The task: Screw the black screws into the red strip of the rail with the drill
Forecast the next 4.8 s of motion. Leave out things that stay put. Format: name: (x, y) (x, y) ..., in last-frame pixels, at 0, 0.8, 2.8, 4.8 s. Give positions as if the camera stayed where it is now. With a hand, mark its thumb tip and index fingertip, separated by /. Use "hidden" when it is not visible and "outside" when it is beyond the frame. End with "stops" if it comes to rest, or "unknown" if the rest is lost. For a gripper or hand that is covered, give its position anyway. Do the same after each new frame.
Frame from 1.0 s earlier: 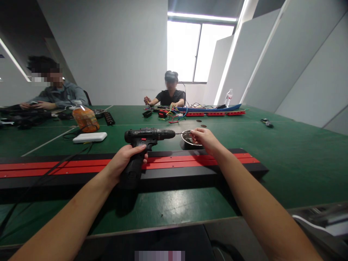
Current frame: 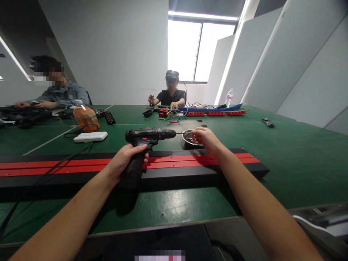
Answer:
black cordless drill: (142, 144) (142, 143) (158, 111) (141, 124)
small black screw: (191, 132) (191, 132) (172, 157) (173, 158)
left hand: (148, 147)/(148, 151) (148, 147)/(148, 151) (154, 124)/(149, 107) (130, 138)/(142, 123)
right hand: (192, 134)/(194, 136) (191, 133)/(193, 135) (184, 142)/(185, 146) (204, 138)/(204, 139)

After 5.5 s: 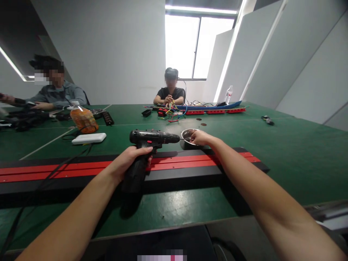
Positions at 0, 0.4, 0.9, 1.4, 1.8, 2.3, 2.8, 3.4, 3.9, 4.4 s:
black cordless drill: (146, 146) (140, 145) (142, 145) (142, 146) (142, 146) (142, 146) (143, 147) (142, 146) (142, 143) (123, 132)
small black screw: hidden (193, 134) (190, 132) (192, 132) (192, 132) (192, 131) (192, 132) (191, 132) (190, 135) (175, 157)
left hand: (153, 149)/(153, 154) (148, 147)/(149, 153) (150, 149)/(151, 154) (150, 149)/(151, 154) (150, 150)/(151, 154) (150, 150)/(152, 154) (151, 151)/(153, 155) (150, 150)/(152, 154) (150, 148)/(149, 153) (126, 140)/(119, 134)
right hand: (192, 144)/(192, 145) (192, 135)/(196, 140) (190, 135)/(191, 136) (192, 132)/(192, 136) (192, 132)/(191, 135) (192, 132)/(193, 136) (192, 132)/(194, 136) (191, 132)/(193, 137) (189, 135)/(192, 139) (186, 143)/(188, 146)

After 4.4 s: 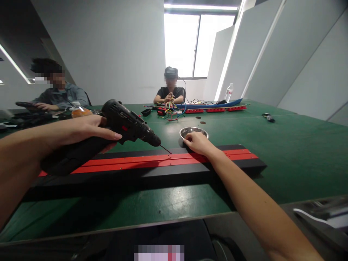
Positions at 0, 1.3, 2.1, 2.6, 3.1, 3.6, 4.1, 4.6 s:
black cordless drill: (119, 129) (157, 114) (166, 112) (154, 115) (145, 128) (137, 139) (139, 142) (136, 142)
small black screw: (171, 153) (171, 165) (170, 166) (170, 165) hidden hidden hidden hidden
left hand: (122, 137)/(116, 132) (150, 126)/(144, 111) (162, 120)/(148, 109) (146, 127)/(138, 117) unknown
right hand: (184, 141)/(185, 144) (183, 142)/(186, 145) (183, 142)/(185, 145) (194, 131)/(195, 133) (193, 139)/(193, 138) (190, 141)/(190, 142) (186, 128)/(188, 129) (188, 131)/(190, 128)

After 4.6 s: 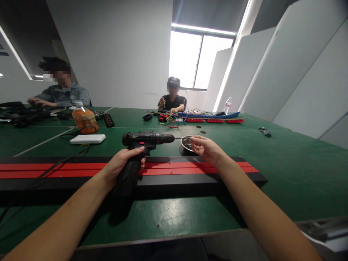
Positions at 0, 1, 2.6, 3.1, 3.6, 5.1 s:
black cordless drill: (139, 147) (140, 148) (128, 129) (136, 127) (169, 117) (127, 131)
small black screw: (190, 138) (191, 139) (182, 150) (171, 163) (172, 164) hidden
left hand: (144, 150)/(145, 156) (146, 152)/(145, 157) (130, 138)/(129, 138) (130, 134)/(133, 132) (173, 131)/(162, 111) (132, 142)/(128, 136)
right hand: (191, 140)/(192, 137) (192, 139)/(193, 137) (187, 143)/(189, 145) (179, 156)/(181, 159) (179, 156)/(181, 158) (194, 146)/(195, 146)

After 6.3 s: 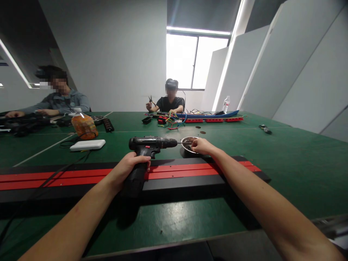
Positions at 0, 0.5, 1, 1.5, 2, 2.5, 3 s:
right hand: (193, 150)/(192, 151) (193, 153)/(192, 153) (187, 139)/(188, 142) (191, 138)/(192, 144) (190, 141)/(192, 143) stops

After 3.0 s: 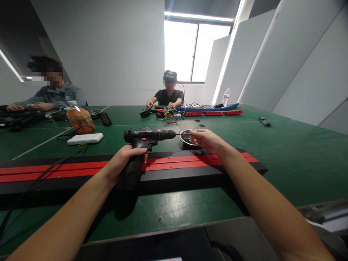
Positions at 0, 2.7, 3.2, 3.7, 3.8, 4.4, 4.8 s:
black cordless drill: (140, 144) (169, 113) (168, 113) (139, 118) (133, 118) (145, 141) (145, 143)
small black screw: (190, 132) (171, 167) (170, 167) (170, 167) hidden hidden hidden
left hand: (148, 149)/(148, 156) (162, 124)/(157, 105) (170, 124)/(159, 105) unknown
right hand: (190, 133)/(190, 135) (180, 148)/(181, 150) (180, 148)/(180, 150) (193, 133)/(194, 134) (195, 136)/(196, 136) (190, 144)/(192, 145) (189, 141)/(191, 142)

